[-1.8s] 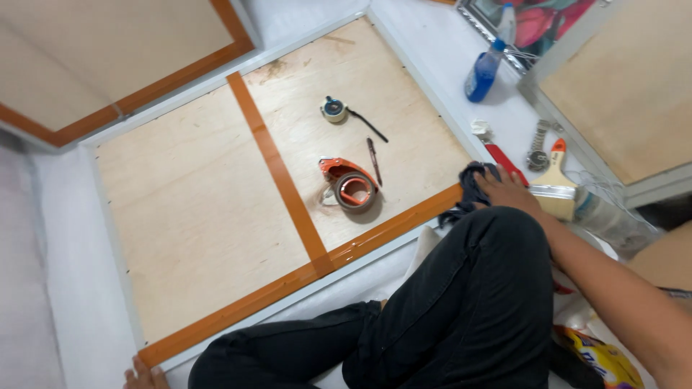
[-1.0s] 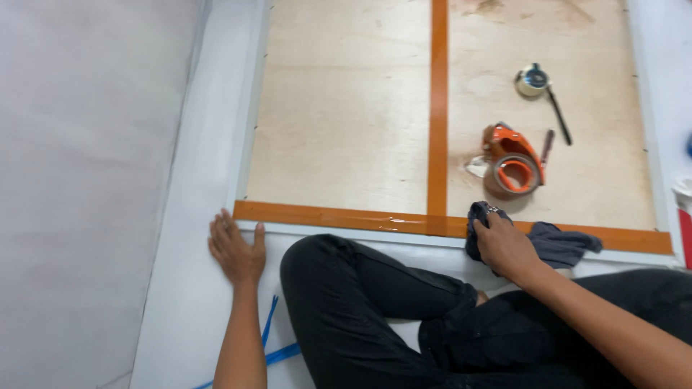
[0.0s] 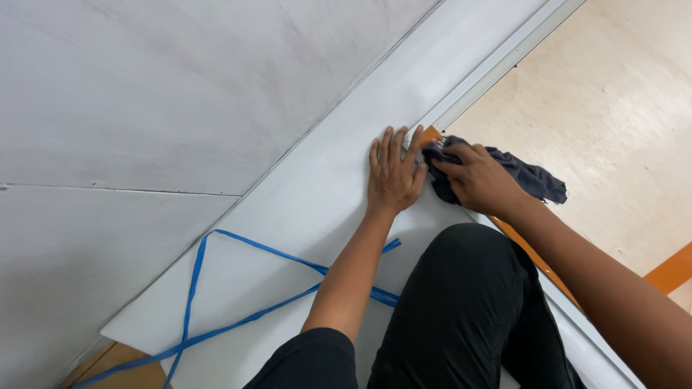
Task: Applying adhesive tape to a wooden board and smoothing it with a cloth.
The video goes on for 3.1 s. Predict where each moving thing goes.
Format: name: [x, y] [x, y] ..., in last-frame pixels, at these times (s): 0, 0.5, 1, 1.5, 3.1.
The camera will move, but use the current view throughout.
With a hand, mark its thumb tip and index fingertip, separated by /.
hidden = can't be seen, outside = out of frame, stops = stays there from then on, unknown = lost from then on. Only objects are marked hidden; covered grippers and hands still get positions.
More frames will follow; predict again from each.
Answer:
dark cloth: [492, 171] [603, 301] outside outside outside
left hand: [420, 166]/[417, 128] [419, 165]/[417, 132] [429, 155]/[429, 123] [426, 149]/[422, 122] [509, 160]/[486, 123]
right hand: [453, 178]/[439, 165] [589, 321]/[564, 293] outside outside outside

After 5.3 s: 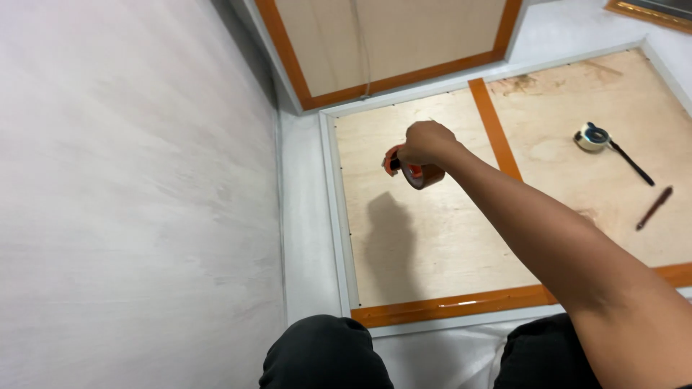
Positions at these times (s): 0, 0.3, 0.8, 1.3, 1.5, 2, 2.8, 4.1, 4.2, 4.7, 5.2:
orange tape dispenser with brown tape roll: [413, 166] [423, 151] [440, 138] [440, 155] [437, 155] [443, 156] [388, 169] [363, 212] [363, 209] [367, 209] [369, 207]
left hand: [283, 341]/[284, 327] [345, 145]/[339, 148] [375, 105]/[378, 133] [404, 131]/[404, 142] [403, 132]/[407, 142] [412, 134]/[410, 141] [369, 138]/[368, 144] [327, 130]/[321, 117] [327, 131]/[320, 122] [331, 134]/[321, 128] [330, 135]/[323, 128]
right hand: [406, 158]/[412, 150] [411, 139]/[423, 128] [430, 152]/[442, 128] [434, 163]/[453, 144] [441, 165]/[454, 144] [442, 163]/[456, 144] [372, 173]/[385, 144] [333, 205]/[345, 179] [333, 202]/[346, 178] [333, 199]/[346, 179] [333, 195]/[345, 176]

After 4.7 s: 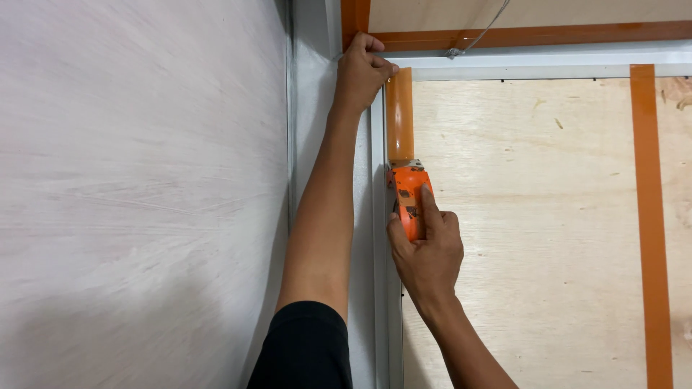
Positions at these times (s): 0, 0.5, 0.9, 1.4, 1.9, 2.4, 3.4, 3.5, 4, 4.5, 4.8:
orange tape dispenser with brown tape roll: [411, 199] [412, 196] [410, 194] [408, 190] [406, 190] [406, 189] [402, 190] stops
left hand: [394, 68]/[382, 50] [392, 67]/[382, 51] [391, 67]/[379, 51] [391, 64]/[379, 48] [390, 65]/[379, 48] [389, 64]/[375, 48] [386, 66]/[373, 48] [386, 66]/[373, 48] [384, 69]/[370, 47] stops
right hand: [396, 219]/[422, 188] [398, 215]/[424, 184] [398, 213]/[425, 183] [394, 211]/[420, 179] [391, 210]/[418, 179] [389, 208]/[418, 178] [386, 209]/[413, 179] stops

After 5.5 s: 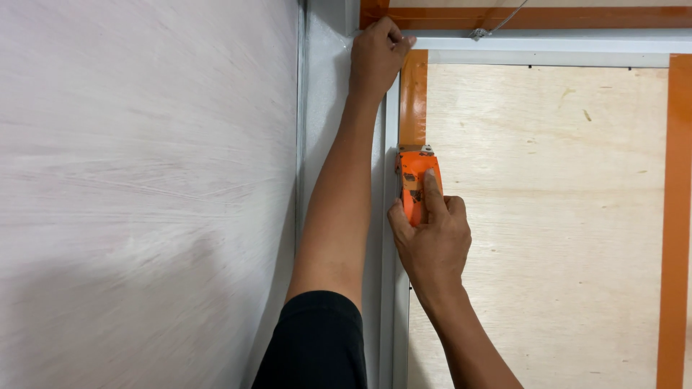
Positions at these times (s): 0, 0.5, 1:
left hand: [412, 41]/[398, 44] [406, 37]/[404, 33] [419, 101]/[435, 70]

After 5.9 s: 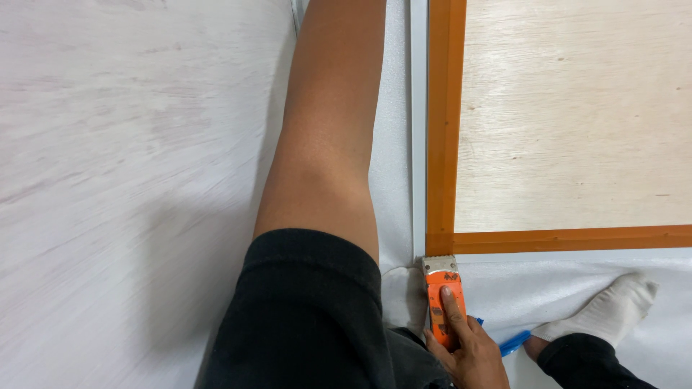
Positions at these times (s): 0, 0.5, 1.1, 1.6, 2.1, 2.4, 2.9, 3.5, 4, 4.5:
orange tape dispenser with brown tape roll: [444, 301] [423, 336] [404, 341] [406, 336] [405, 337] [403, 338] [400, 336] [402, 325] outside [578, 244]
right hand: [428, 340]/[446, 288] [406, 377]/[422, 324] [383, 380]/[409, 324] [388, 363]/[415, 314] [385, 360]/[416, 314] [381, 361]/[414, 314] [380, 360]/[411, 313] [385, 345]/[407, 304] [398, 388]/[411, 373] [599, 244]/[588, 206]

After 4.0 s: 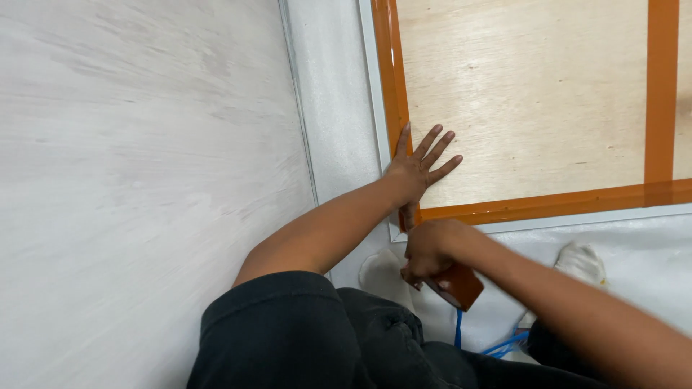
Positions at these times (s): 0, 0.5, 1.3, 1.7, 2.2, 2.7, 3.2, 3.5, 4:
orange tape dispenser with brown tape roll: [446, 281] [529, 130] [529, 117] stops
left hand: [399, 217]/[460, 156] [416, 221]/[440, 168] outside outside outside outside outside outside outside
right hand: [413, 280]/[426, 275] [539, 120]/[532, 100] outside outside outside outside outside outside outside

